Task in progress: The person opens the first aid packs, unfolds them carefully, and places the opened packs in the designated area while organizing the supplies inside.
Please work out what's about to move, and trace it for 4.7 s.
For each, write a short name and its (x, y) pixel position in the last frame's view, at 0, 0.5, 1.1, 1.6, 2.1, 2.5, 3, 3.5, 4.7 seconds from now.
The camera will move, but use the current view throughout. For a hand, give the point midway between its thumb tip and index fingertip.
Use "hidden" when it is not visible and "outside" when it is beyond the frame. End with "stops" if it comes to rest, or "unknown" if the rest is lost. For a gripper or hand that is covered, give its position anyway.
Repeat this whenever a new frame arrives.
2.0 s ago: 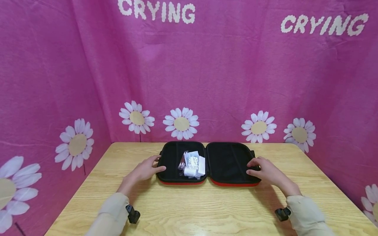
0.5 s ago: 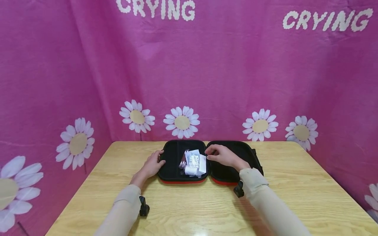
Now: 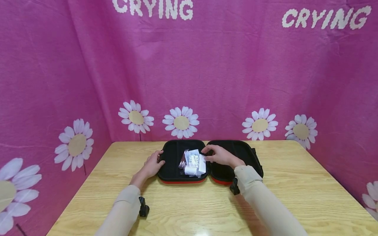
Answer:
flat white adhesive bandage strip: (203, 164) (202, 166) (207, 161) (218, 158) (231, 158) (239, 161) (251, 165) (256, 170) (235, 177)
right hand: (205, 155) (204, 157) (214, 150) (225, 148) (236, 148) (246, 151) (258, 155) (262, 161) (245, 168)

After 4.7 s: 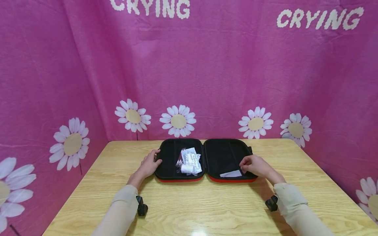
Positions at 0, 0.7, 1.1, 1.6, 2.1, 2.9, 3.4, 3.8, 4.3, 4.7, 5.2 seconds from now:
white gauze roll in clear wrapper: (187, 168) (187, 168) (187, 168) (187, 168) (187, 168) (187, 168) (187, 168) (188, 168) (196, 164) (204, 161) (213, 157)
right hand: (241, 166) (238, 165) (237, 160) (222, 156) (209, 156) (197, 162) (192, 166) (193, 165) (201, 160) (208, 158) (219, 154)

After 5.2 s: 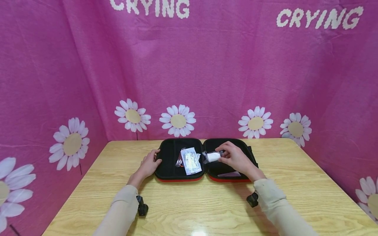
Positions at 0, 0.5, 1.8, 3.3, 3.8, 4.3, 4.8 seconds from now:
white gauze roll in clear wrapper: (213, 157) (227, 155) (246, 161) (231, 163) (229, 164) (227, 169) (222, 166)
right hand: (219, 154) (232, 152) (251, 159) (237, 158) (236, 155) (233, 155) (231, 155)

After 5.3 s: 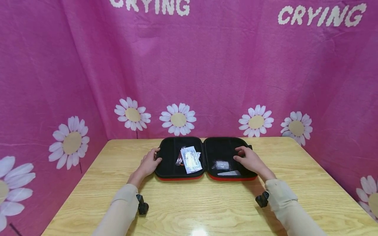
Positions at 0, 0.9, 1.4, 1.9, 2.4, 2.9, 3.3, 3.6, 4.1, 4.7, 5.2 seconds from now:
white printed dressing packet: (191, 160) (191, 160) (191, 160) (191, 160) (191, 159) (190, 160) (190, 159) (192, 155) (200, 149) (213, 143) (223, 141)
right hand: (235, 152) (216, 147) (207, 145) (199, 145) (194, 147) (193, 151) (193, 149) (196, 145) (205, 140) (220, 135) (231, 135)

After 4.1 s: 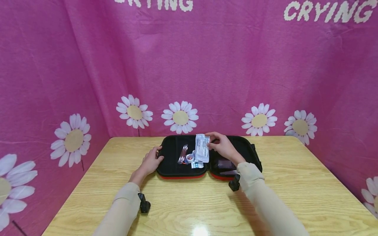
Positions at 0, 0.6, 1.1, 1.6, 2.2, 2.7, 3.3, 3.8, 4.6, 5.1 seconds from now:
white printed dressing packet: (202, 148) (215, 142) (226, 140) (238, 141) (249, 143) (252, 148) (248, 152) (248, 153) (248, 151) (243, 153)
right hand: (207, 139) (223, 134) (234, 133) (248, 135) (259, 138) (262, 142) (258, 145) (259, 148) (258, 147) (254, 148)

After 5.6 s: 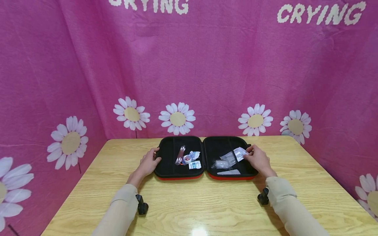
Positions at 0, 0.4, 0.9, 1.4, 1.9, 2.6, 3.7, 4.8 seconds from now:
white printed dressing packet: (234, 157) (235, 155) (226, 156) (223, 156) stops
right hand: (246, 152) (248, 151) (240, 155) (237, 155) (236, 151) (235, 147) (209, 141) (186, 145)

